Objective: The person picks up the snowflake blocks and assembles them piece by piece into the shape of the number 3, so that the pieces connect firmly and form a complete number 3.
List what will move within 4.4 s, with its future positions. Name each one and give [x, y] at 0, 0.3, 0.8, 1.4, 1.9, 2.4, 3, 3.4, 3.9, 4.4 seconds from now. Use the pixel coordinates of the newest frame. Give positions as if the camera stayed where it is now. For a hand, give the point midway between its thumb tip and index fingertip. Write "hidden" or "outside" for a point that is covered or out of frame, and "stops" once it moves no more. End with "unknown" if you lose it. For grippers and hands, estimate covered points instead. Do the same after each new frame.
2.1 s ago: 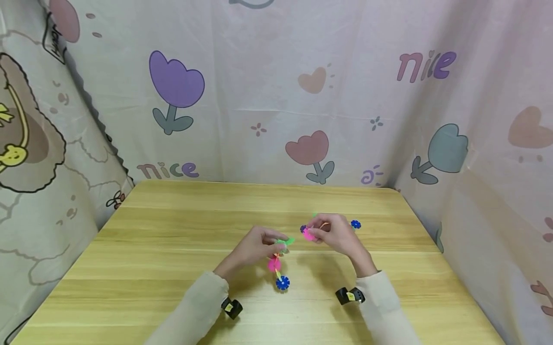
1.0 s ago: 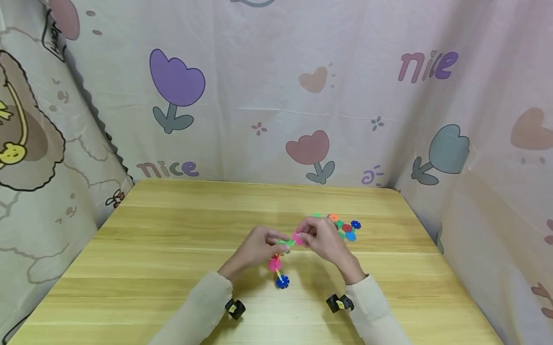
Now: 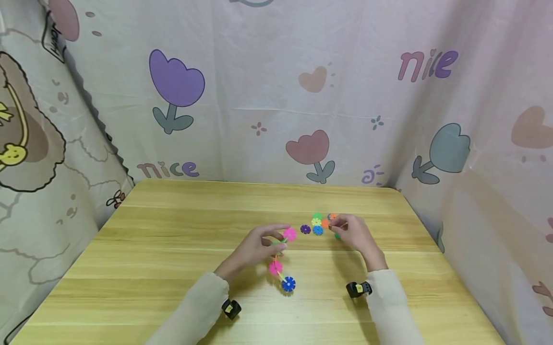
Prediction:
dark green snowflake block: [338, 236] [338, 236] [337, 239] [338, 241] [326, 237] [311, 231] [297, 235] stops
right hand: [328, 229] [334, 235] [332, 242] [332, 244] [322, 236] [308, 233] [294, 239] [292, 240] [289, 245] [289, 243]

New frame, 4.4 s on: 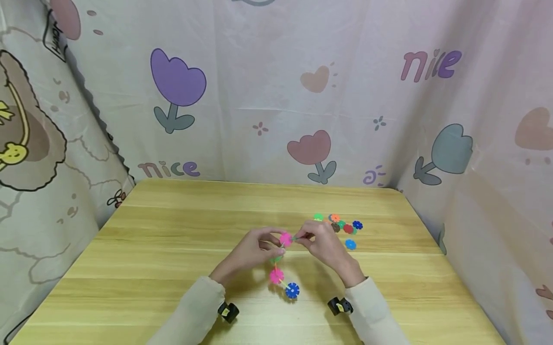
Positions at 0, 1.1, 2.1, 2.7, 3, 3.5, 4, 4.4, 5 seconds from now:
multicolored snowflake block chain: [276, 275] [273, 269] [271, 269] [270, 270] [268, 269] [267, 269] stops
pink snowflake block: [286, 240] [270, 242] [270, 242] [268, 242] stops
dark green snowflake block: [296, 240] [279, 237] [277, 237] stops
light blue snowflake block: [351, 244] hidden [342, 243] [329, 237] [316, 235] [294, 229] [283, 233] stops
left hand: [281, 244] [274, 241] [272, 241] stops
right hand: [290, 244] [336, 238] [338, 243] [324, 236] [311, 235] [288, 228] [276, 231] stops

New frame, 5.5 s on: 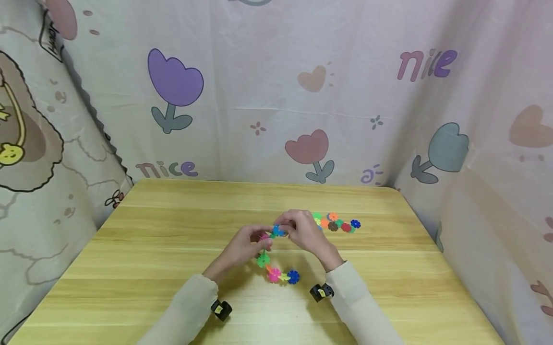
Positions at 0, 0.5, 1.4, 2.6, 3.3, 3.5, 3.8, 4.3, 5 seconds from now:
pink snowflake block: [264, 239] [263, 250] stops
light blue snowflake block: hidden hidden [317, 228] [291, 231] [282, 232] stops
right hand: [271, 228] [279, 224] [308, 232] [287, 233] [277, 235] [277, 235] [277, 234] [278, 234] [277, 239]

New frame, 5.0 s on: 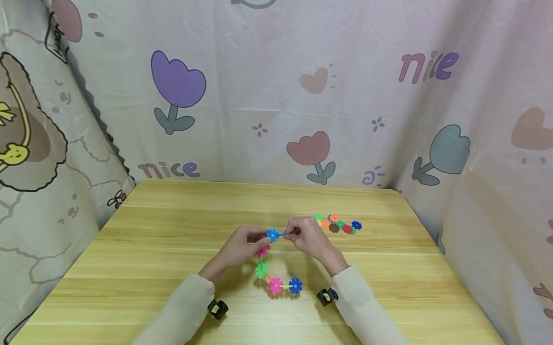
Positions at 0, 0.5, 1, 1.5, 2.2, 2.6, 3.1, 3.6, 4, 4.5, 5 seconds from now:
purple snowflake block: [306, 230] [306, 230] [306, 230] [306, 230] [304, 231] [305, 234] [289, 234] [284, 235] stops
right hand: [278, 239] [277, 240] [294, 226] [305, 228] [298, 233] [299, 235] [282, 235] [276, 235] stops

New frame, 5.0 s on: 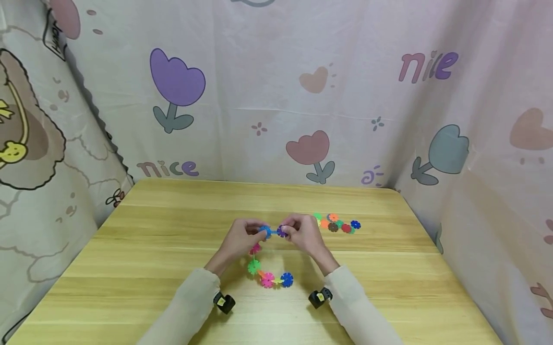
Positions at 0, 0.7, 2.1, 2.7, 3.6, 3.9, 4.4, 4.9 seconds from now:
multicolored snowflake block chain: [255, 266] [255, 268] [246, 227] [244, 233] [245, 242] stops
pink snowflake block: [256, 249] [257, 250] [257, 220] [254, 229] [253, 239] stops
dark green snowflake block: hidden hidden [266, 226] [262, 236] [261, 246] stops
light blue snowflake block: [265, 232] [267, 232] [273, 230] [268, 243] [267, 252] stops
light blue snowflake block: [274, 232] [275, 232] [275, 238] [269, 251] [268, 261] stops
purple snowflake block: [283, 231] [282, 231] [277, 246] [270, 260] [268, 271] stops
yellow snowflake block: [318, 222] [318, 222] [318, 222] [316, 222] [314, 222] [313, 224] [310, 230] [293, 231]
left hand: [263, 233] [263, 234] [261, 227] [260, 242] [260, 252] [261, 255] stops
right hand: [276, 230] [276, 230] [275, 252] [299, 225] [305, 226] [306, 226] [303, 226] [286, 231]

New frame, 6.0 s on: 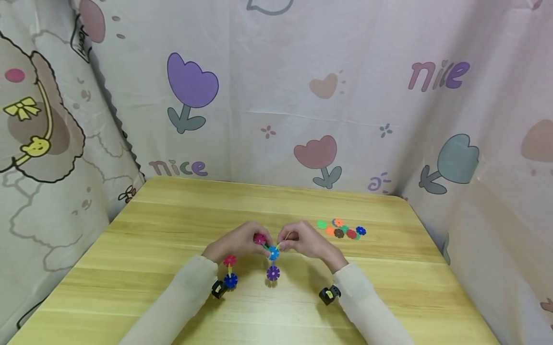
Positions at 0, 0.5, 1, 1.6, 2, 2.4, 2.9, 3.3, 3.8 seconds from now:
light green snowflake block: [322, 225] [322, 225] [322, 225] [322, 225] [322, 225] [322, 225] [320, 226] [303, 229] [286, 236]
left hand: [266, 256] [267, 251] [270, 251] [271, 253] [269, 246] [270, 249] stops
right hand: [273, 248] [273, 245] [276, 246] [274, 249] [298, 222] [314, 222] [313, 230] [297, 228] [278, 236]

